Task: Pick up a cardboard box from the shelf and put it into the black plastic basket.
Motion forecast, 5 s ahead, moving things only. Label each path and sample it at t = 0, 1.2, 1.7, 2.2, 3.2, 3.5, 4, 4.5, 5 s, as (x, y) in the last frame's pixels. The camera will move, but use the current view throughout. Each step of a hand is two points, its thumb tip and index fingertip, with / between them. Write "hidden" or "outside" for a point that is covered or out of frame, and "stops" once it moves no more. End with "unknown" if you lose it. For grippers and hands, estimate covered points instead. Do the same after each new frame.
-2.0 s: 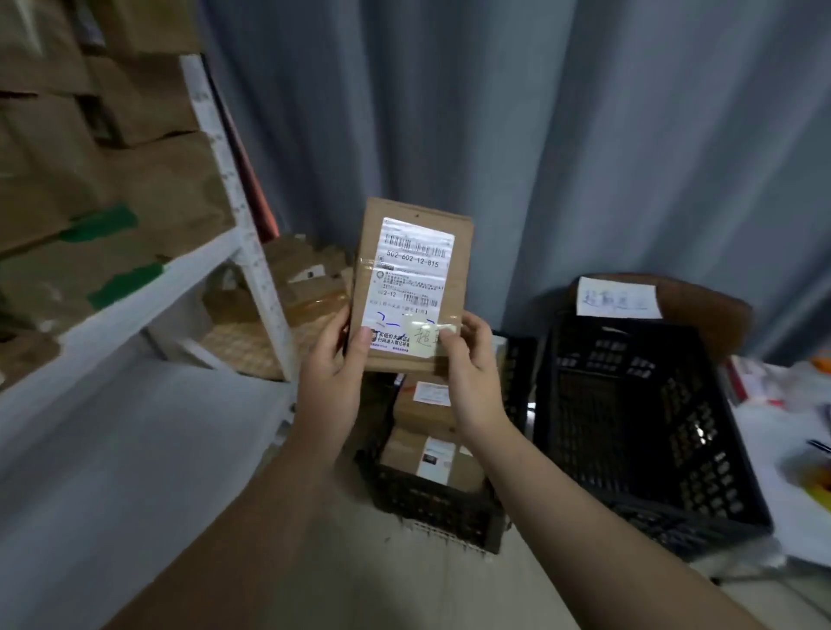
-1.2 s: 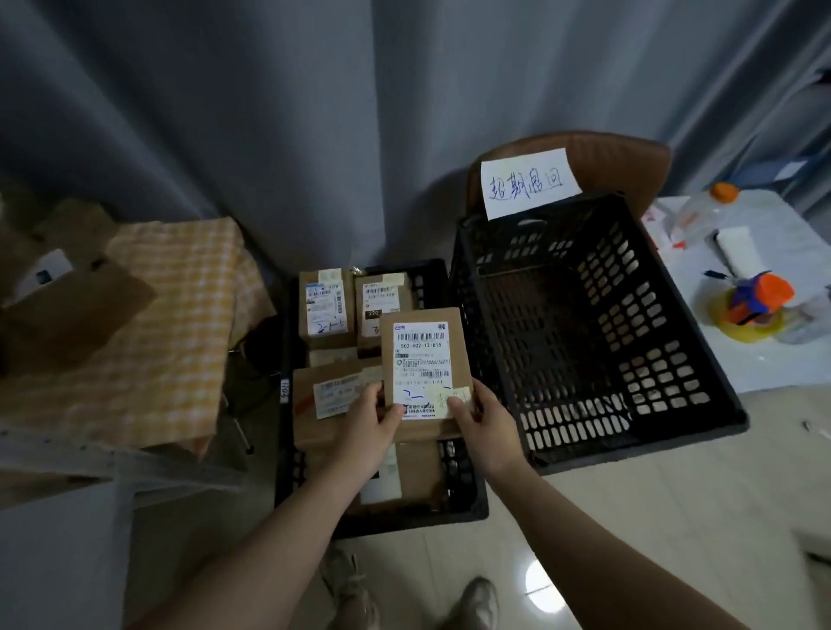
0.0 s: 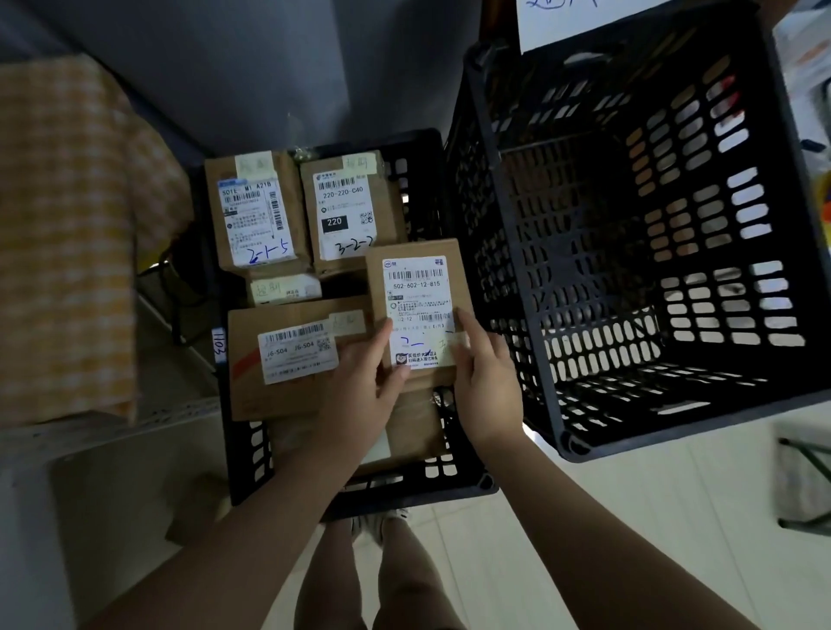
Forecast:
small cardboard box with blue-marked 502 label: (419, 312) (433, 323) (426, 332) (430, 322) stops
left hand: (407, 365)/(387, 310) (326, 402)/(336, 335) (336, 408)/(336, 337) (64, 390)/(44, 326) unknown
right hand: (458, 342)/(458, 307) (382, 402)/(433, 332) (381, 410)/(415, 346) (209, 353)/(200, 307) unknown

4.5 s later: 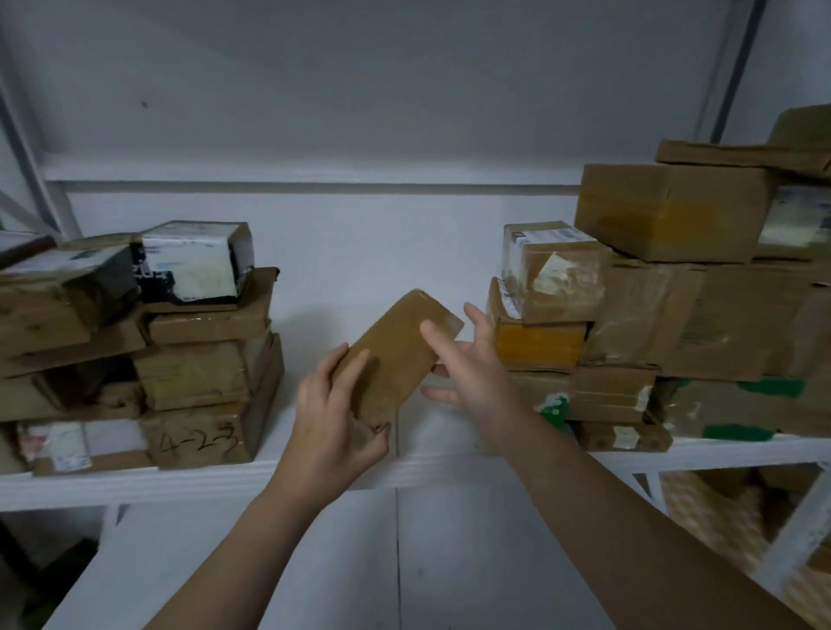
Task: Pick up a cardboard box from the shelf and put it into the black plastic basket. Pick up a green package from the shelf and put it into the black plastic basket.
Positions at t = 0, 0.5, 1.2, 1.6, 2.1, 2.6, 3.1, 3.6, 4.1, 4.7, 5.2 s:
taped cardboard box with large 15H label: (396, 357) (371, 342) (350, 332) (352, 318) (514, 397) outside outside outside outside outside outside
left hand: (387, 424)/(361, 348) (367, 432)/(365, 373) (312, 357)/(303, 322) (322, 355)/(305, 321) (473, 434)/(458, 391) outside outside outside outside outside outside
right hand: (424, 324)/(457, 304) (397, 317)/(445, 317) (397, 295)/(406, 282) (384, 366)/(412, 299) (559, 455)/(584, 405) outside outside outside outside outside outside

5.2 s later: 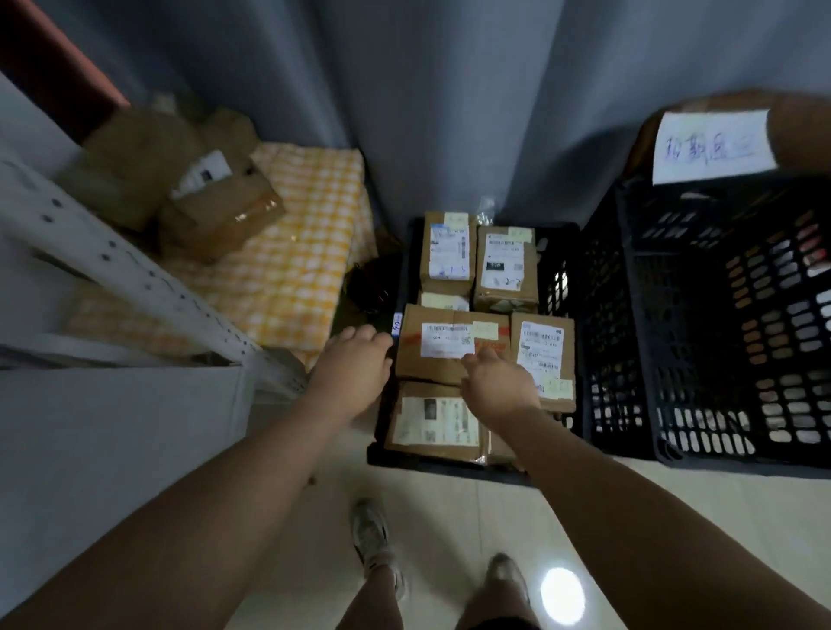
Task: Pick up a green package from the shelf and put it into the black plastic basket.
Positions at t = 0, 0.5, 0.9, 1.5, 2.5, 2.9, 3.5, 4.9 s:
left hand: (391, 350)/(390, 332) (196, 565)/(192, 522) unknown
right hand: (472, 372)/(467, 359) (344, 354)/(338, 302) unknown

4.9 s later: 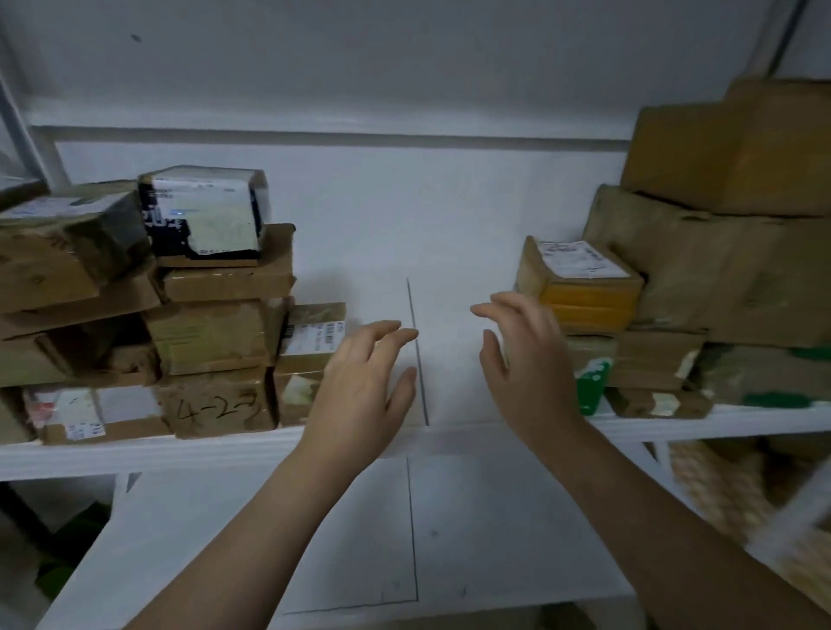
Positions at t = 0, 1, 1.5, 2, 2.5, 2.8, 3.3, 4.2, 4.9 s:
orange-taped cardboard box with red-marked label: (578, 283) (576, 245) (540, 245) (449, 293) (321, 316) stops
green and brown package: (587, 373) (587, 373) (587, 373) (587, 373) (587, 373) (587, 373) (587, 373) (560, 328) (491, 320)
left hand: (411, 366)/(411, 335) (546, 286)/(532, 253) (510, 299)/(494, 256) (439, 342)/(411, 292) (280, 362)/(274, 327) (286, 363)/(280, 329) (438, 323)/(438, 289) (504, 362)/(532, 355) (473, 378)/(445, 333)
right hand: (493, 331)/(477, 308) (616, 296)/(630, 245) (581, 299)/(609, 245) (461, 354)/(479, 293) (340, 342)/(350, 285) (336, 341)/(350, 283) (492, 316)/(486, 291) (539, 386)/(584, 357) (529, 378)/(527, 327)

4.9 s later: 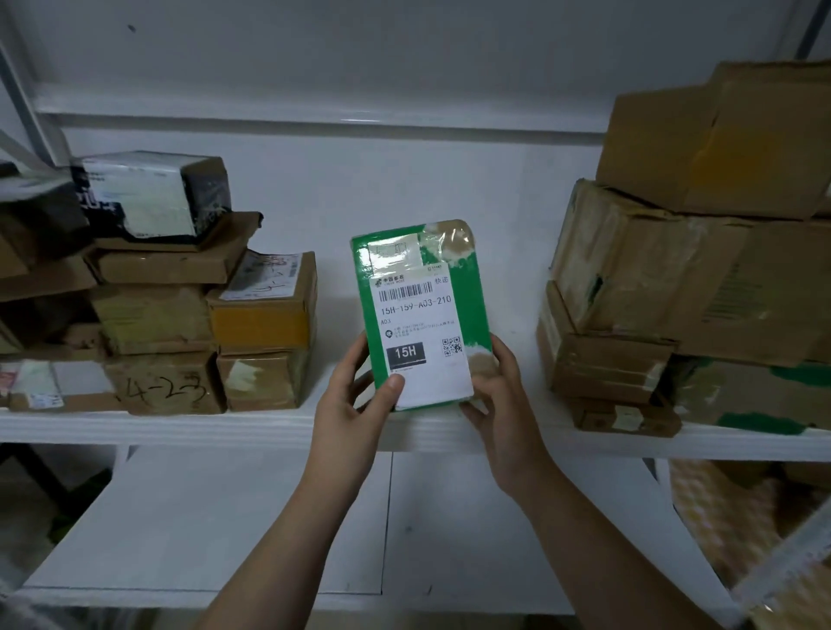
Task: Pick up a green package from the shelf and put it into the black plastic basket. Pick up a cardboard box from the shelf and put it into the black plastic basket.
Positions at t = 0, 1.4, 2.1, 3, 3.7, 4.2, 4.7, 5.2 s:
green and brown package: (423, 317) (609, 468) hidden outside outside outside outside hidden
left hand: (398, 376)/(370, 328) (543, 514)/(512, 438) outside outside outside outside outside outside
right hand: (462, 381)/(468, 327) (590, 523)/(642, 498) unknown

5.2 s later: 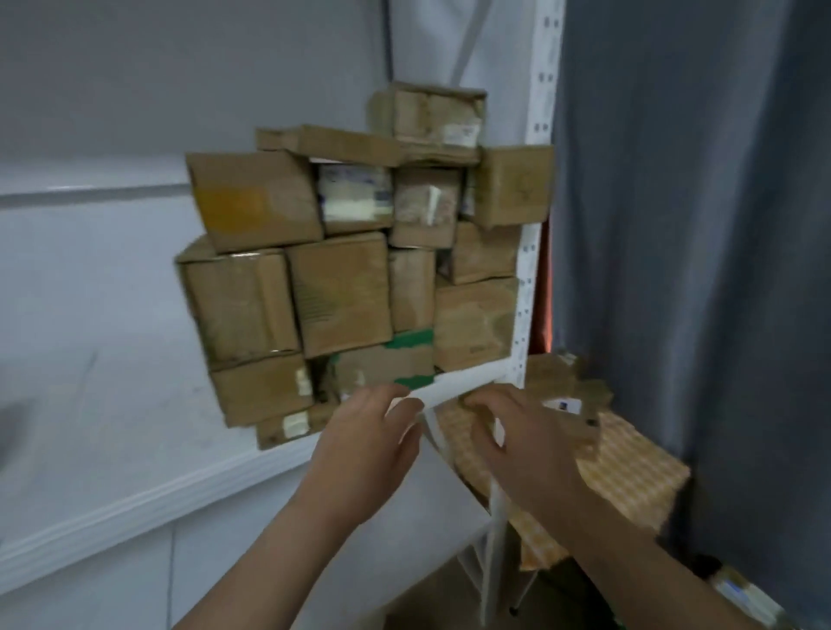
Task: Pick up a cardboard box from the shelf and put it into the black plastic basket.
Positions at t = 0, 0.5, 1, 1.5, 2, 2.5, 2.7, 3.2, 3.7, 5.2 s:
flat cardboard box with cartoon and Happy New Year print: (331, 144) (331, 144) (301, 137) (229, 65) (66, 128) outside outside outside outside outside
left hand: (415, 428)/(414, 414) (203, 304)/(179, 244) (243, 201)/(228, 147) (201, 93)/(139, 41) outside outside outside outside outside outside
right hand: (471, 415)/(464, 410) (235, 290)/(238, 237) (328, 166)/(314, 115) (232, 176)/(199, 132) (145, 130)/(80, 53) outside outside outside outside outside

